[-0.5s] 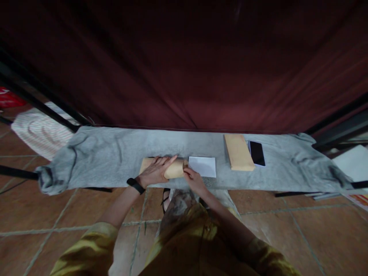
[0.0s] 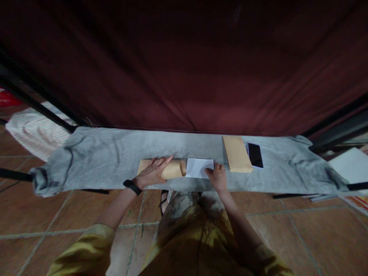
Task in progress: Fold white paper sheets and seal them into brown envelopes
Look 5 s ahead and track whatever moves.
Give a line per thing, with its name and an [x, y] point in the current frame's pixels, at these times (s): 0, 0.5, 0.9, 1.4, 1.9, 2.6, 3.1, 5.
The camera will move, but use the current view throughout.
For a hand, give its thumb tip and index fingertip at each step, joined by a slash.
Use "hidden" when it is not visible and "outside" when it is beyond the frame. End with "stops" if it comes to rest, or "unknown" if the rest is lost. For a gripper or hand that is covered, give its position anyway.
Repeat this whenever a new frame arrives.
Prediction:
folded white paper: [200, 168] [200, 168] [206, 169] [199, 173] [192, 172] [188, 171] [189, 174] [189, 169]
left hand: [165, 180]/[173, 157] [165, 180]/[173, 158] [165, 180]/[173, 158] [165, 180]/[173, 157] [165, 179]/[174, 158] [166, 180]/[175, 159] [169, 184]/[177, 160] [170, 182]/[180, 160]
right hand: [209, 170]/[213, 165] [209, 170]/[211, 168] [215, 171]/[215, 169] [209, 174]/[206, 171] [200, 172]/[195, 171] [194, 170]/[192, 174] [192, 174]/[191, 175] [186, 175]/[186, 175]

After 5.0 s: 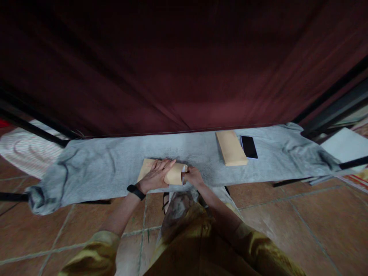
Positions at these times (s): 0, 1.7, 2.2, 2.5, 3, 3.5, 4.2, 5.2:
brown envelope: [163, 172] [173, 162] [173, 163] [173, 162] [179, 156] [185, 159] stops
left hand: [167, 184]/[174, 161] [183, 179]/[176, 175] [183, 180]/[178, 177] [180, 177]/[177, 176] [182, 176]/[180, 172] [183, 177]/[180, 168] [197, 160]/[196, 153] [184, 163]/[184, 153]

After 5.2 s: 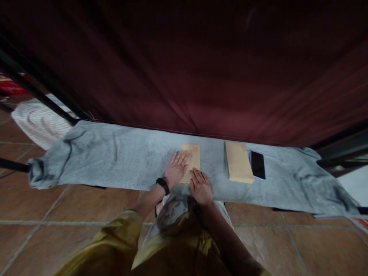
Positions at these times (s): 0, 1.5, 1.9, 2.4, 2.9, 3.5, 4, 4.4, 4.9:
left hand: [187, 167]/[189, 157] [185, 188]/[189, 182] [183, 184]/[188, 181] [183, 183]/[188, 178] [189, 196]/[192, 184] [186, 196]/[190, 183] [180, 196]/[180, 183] [194, 197]/[195, 183] [183, 196]/[184, 182]
right hand: [192, 181]/[190, 172] [198, 191]/[194, 183] [198, 184]/[195, 183] [199, 182]/[197, 183] [198, 183]/[195, 181] [189, 194]/[189, 182] [195, 195]/[194, 183] [197, 195]/[194, 184] [190, 193]/[189, 182]

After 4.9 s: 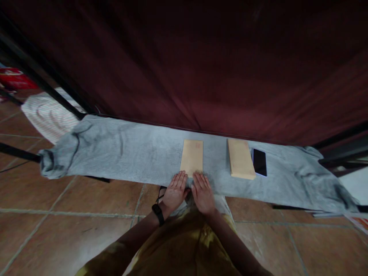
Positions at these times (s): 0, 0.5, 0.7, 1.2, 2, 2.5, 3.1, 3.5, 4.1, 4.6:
brown envelope: [192, 158] [192, 159] [192, 159] [192, 158] [192, 158] [192, 158] [192, 159] [192, 158] [203, 151] [203, 155]
left hand: [185, 189]/[187, 176] [189, 191]/[189, 176] [190, 192]/[191, 176] [189, 193]/[188, 176] [186, 189]/[185, 176] [193, 189]/[194, 177] [185, 181]/[186, 174] unknown
right hand: [193, 187]/[192, 176] [193, 187]/[193, 176] [194, 188]/[193, 177] [199, 189]/[198, 178] [193, 187]/[192, 176] [196, 189]/[195, 178] [196, 189]/[195, 178] [195, 188]/[195, 177] [205, 172]/[201, 168] [205, 174]/[203, 173]

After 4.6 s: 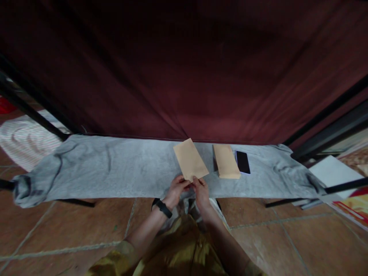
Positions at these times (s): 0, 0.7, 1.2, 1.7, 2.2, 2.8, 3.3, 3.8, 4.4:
left hand: [192, 181]/[190, 179] [183, 182]/[182, 180] [180, 183]/[180, 177] [191, 186]/[192, 178] [195, 200]/[191, 181] [190, 200]/[186, 182] [186, 200]/[182, 182] [187, 198]/[182, 182] [187, 178]/[192, 167]
right hand: [194, 178]/[192, 177] [196, 186]/[192, 182] [192, 184]/[190, 176] [192, 187]/[190, 177] [193, 195]/[190, 184] [197, 195]/[194, 184] [202, 192]/[200, 183] [199, 181]/[199, 180] [196, 175]/[194, 172]

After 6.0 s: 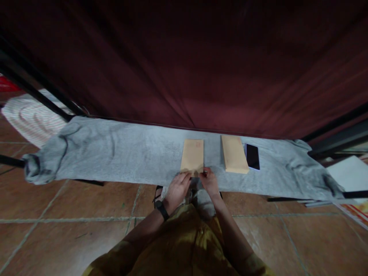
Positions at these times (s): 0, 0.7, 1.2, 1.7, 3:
left hand: [189, 182]/[192, 175] [190, 190]/[195, 178] [190, 190]/[190, 176] [187, 189]/[185, 175] [197, 172]/[194, 169]
right hand: [202, 174]/[201, 171] [194, 184]/[192, 175] [196, 186]/[195, 176] [203, 186]/[202, 176] [199, 178]/[198, 169]

